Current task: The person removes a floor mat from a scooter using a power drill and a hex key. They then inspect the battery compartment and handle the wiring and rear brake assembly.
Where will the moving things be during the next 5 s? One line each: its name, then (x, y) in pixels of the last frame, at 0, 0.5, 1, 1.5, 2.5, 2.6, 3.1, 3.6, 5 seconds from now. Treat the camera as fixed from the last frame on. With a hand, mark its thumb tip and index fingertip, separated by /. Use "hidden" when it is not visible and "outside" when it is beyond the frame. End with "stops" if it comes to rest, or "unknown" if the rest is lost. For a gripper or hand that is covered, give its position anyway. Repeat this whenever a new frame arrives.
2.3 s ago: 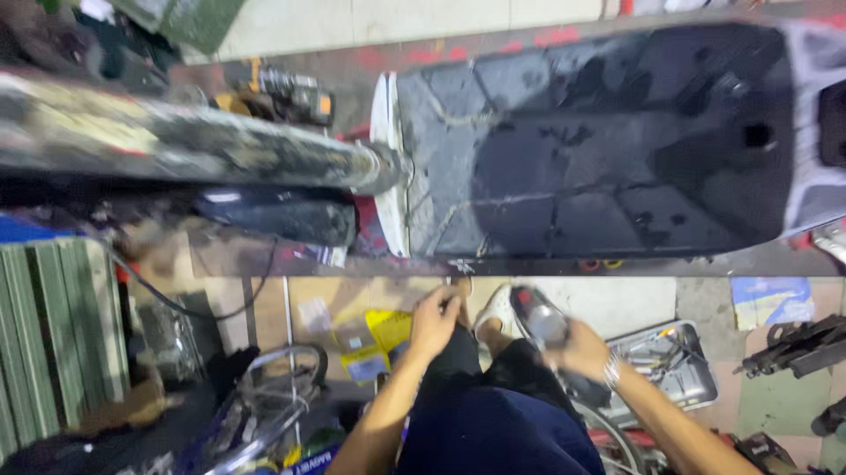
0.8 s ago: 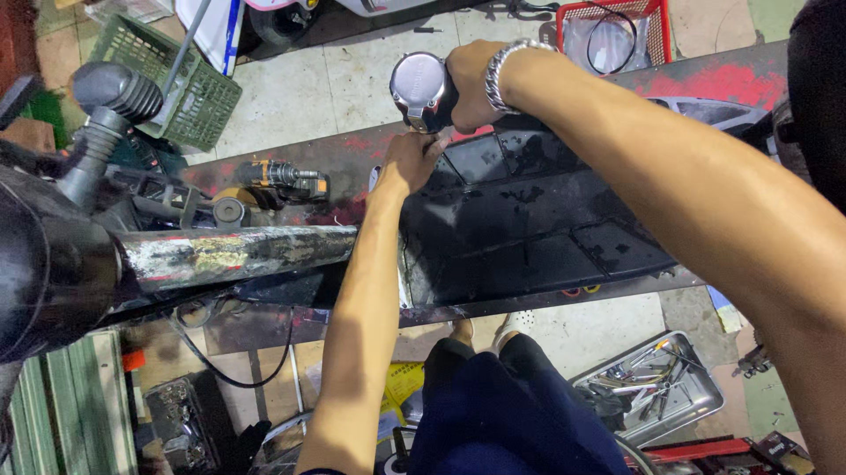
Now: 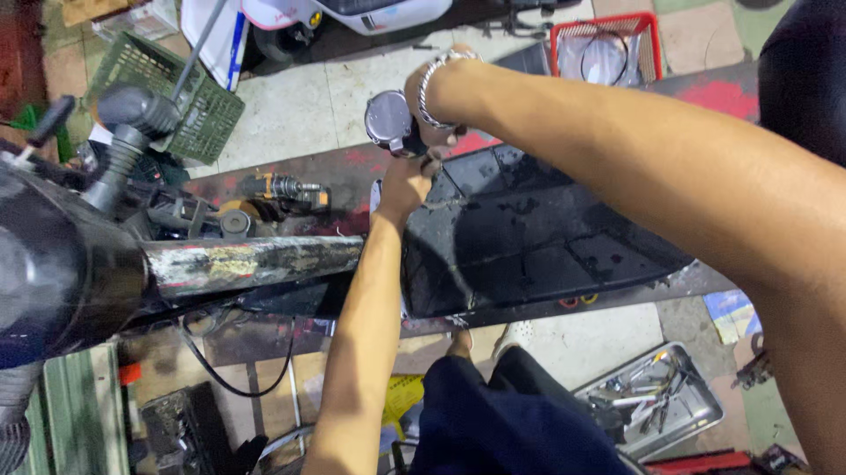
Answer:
black and red cordless drill with silver cap: (394, 121) (424, 144) (404, 155) (407, 147) (410, 139) (411, 139) (642, 277) (577, 367) (675, 34)
left hand: (437, 162)/(435, 158) (437, 186)/(426, 190) (433, 192)/(427, 191) (432, 188)/(426, 186) (444, 188)/(437, 185) (444, 188)/(436, 184) (497, 277)/(497, 266) (488, 299)/(480, 297) (616, 100)/(612, 97)
right hand: (455, 139)/(455, 130) (449, 126)/(438, 119) (447, 167)/(448, 153) (444, 163)/(450, 156) (451, 175)/(460, 167) (452, 177)/(462, 167) (644, 336)/(628, 292) (585, 397)/(593, 355) (624, 59)/(680, 50)

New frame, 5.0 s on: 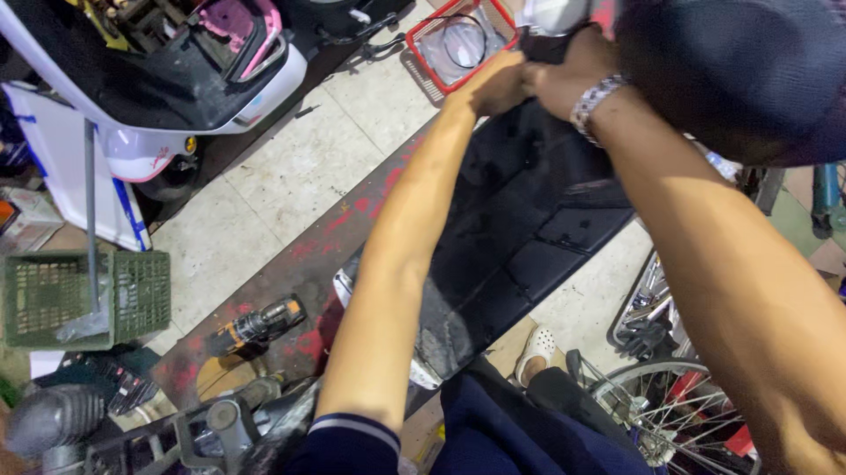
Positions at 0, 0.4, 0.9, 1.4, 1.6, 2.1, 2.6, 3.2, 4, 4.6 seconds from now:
black and red cordless drill with silver cap: (555, 26) (553, 27) (545, 16) (520, 26) (525, 15) (537, 9) (537, 26) (536, 13) (663, 346) (601, 338)
left hand: (525, 88)/(520, 86) (526, 88)/(533, 80) (519, 87)/(534, 81) (521, 85)/(529, 84) (522, 90)/(529, 89) (529, 89)/(530, 82) (527, 96)/(527, 91) (529, 85)/(529, 82) (536, 265)/(530, 264) (458, 326)/(457, 325)
right hand: (520, 75)/(568, 36) (546, 78)/(576, 66) (543, 79)/(566, 64) (541, 71)/(565, 57) (543, 67)/(571, 53) (525, 73)/(568, 61) (529, 78)/(561, 59) (526, 82)/(589, 39) (663, 384)/(648, 313) (612, 364)/(631, 365)

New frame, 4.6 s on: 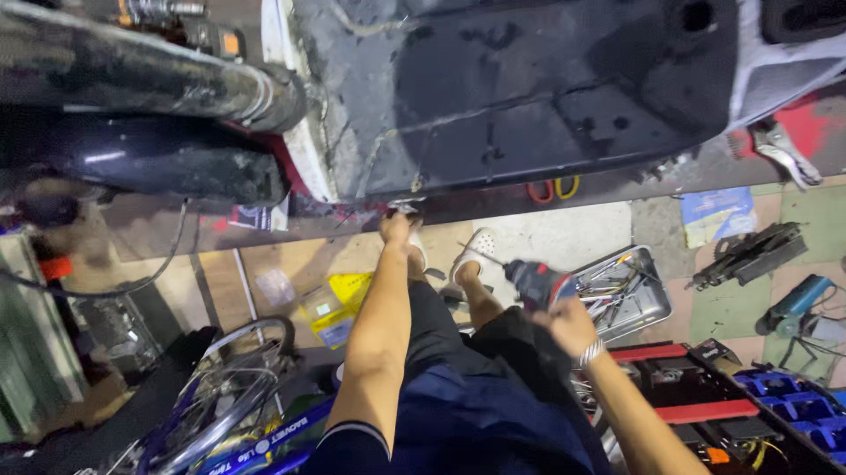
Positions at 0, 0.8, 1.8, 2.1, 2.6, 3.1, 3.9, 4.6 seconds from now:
black and red cordless drill with silver cap: (539, 285) (494, 204) hidden hidden (469, 180) stops
black scooter floor mat: (509, 79) (509, 79) (540, 143) (447, 314) (378, 316) (312, 295) (287, 263) (287, 263)
left hand: (409, 209)/(409, 208) (405, 282)/(409, 277) (527, 294)/(505, 268) (433, 410)/(424, 388) (383, 328)/(386, 327) (326, 318)/(325, 316) (546, 209)/(540, 200) (594, 159)/(600, 146)
right hand: (533, 315)/(551, 326) (535, 186)/(537, 175) (782, 228)/(758, 202) (603, 338)/(579, 316) (402, 300)/(406, 299) (481, 262)/(478, 266) (604, 202)/(595, 199) (689, 80)/(680, 81)

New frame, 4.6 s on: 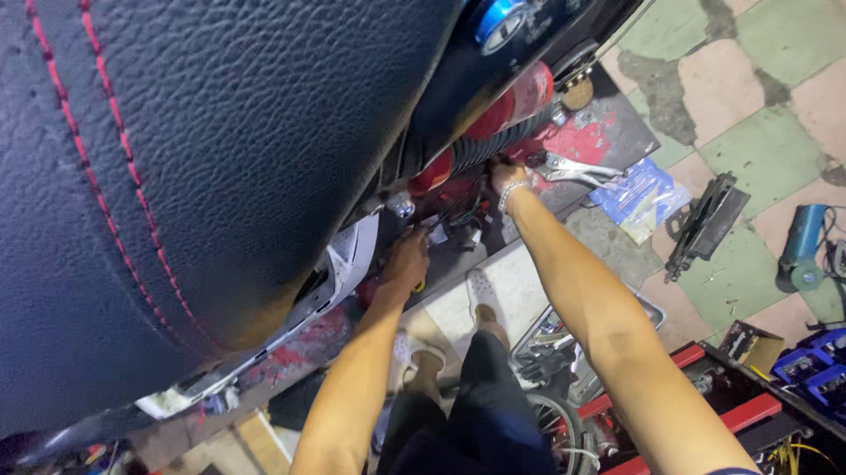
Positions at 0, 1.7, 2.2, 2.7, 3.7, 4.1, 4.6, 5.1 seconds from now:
long black brake cable: (478, 198) (372, 332) (336, 357) (380, 420) (296, 402) (273, 393) (281, 374) (275, 364)
left hand: (423, 244)/(427, 232) (340, 344)/(337, 341) (348, 311)/(335, 305) (299, 294)/(285, 302) (340, 342)/(344, 339) (255, 339)/(251, 336) (230, 303)/(249, 284) (238, 280)/(253, 266)
right hand: (492, 155)/(486, 158) (564, 351)/(560, 357) (467, 327)/(472, 334) (479, 328)/(488, 337) (391, 337)/(398, 351) (330, 342)/(335, 350) (319, 331)/(322, 340) (312, 328)/(315, 333)

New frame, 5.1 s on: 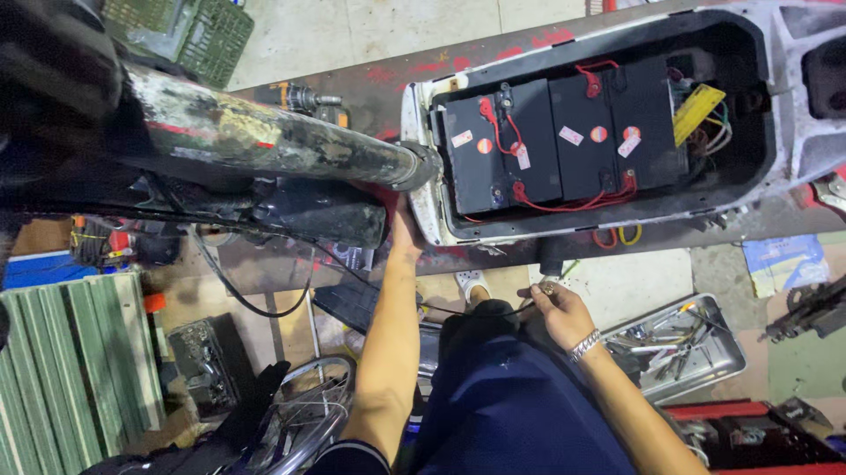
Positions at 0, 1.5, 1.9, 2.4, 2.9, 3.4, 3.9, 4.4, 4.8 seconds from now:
long black brake cable: (447, 311) (523, 311) (519, 315) (522, 321) (516, 329) (527, 321) (517, 321) (508, 329) (519, 330)
left hand: (405, 187)/(429, 178) (505, 245)/(503, 237) (484, 250)/(497, 244) (486, 243)/(492, 244) (517, 272)/(515, 261) (487, 228)/(488, 227) (463, 213)/(468, 212) (468, 200)/(471, 200) (467, 194)/(473, 195)
right hand: (535, 289)/(523, 295) (660, 269)/(644, 283) (646, 266)/(633, 279) (633, 271)/(622, 285) (637, 278)/(626, 290) (650, 280)/(637, 291) (681, 275)/(662, 284) (685, 279)/(669, 287) (686, 284)/(667, 292)

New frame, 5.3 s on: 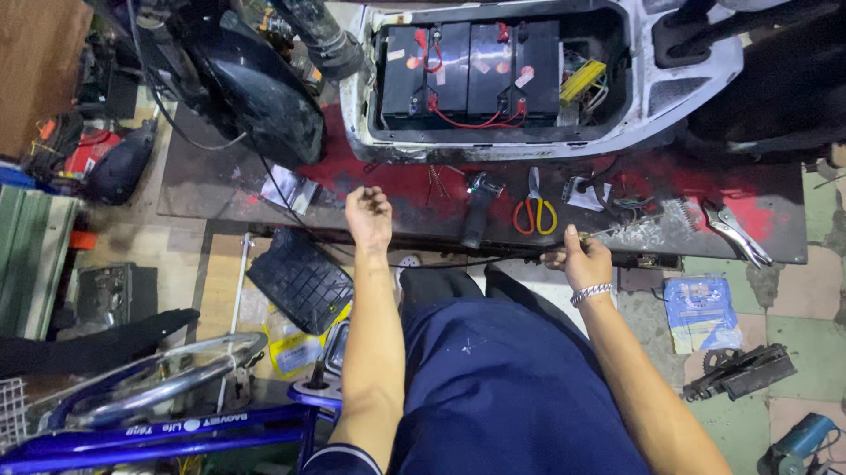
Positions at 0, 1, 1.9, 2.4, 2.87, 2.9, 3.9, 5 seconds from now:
left hand: (363, 182)/(376, 186) (411, 162)/(418, 165) (377, 195)/(384, 202) (383, 190)/(384, 188) (383, 170)/(379, 170) (383, 170)/(380, 171) (371, 173)/(367, 176) (378, 173)/(376, 174)
right hand: (572, 224)/(563, 238) (531, 231)/(524, 246) (528, 234)/(520, 247) (514, 227)/(511, 241) (521, 231)/(513, 245) (520, 231)/(513, 245) (521, 226)/(514, 241) (536, 220)/(532, 237)

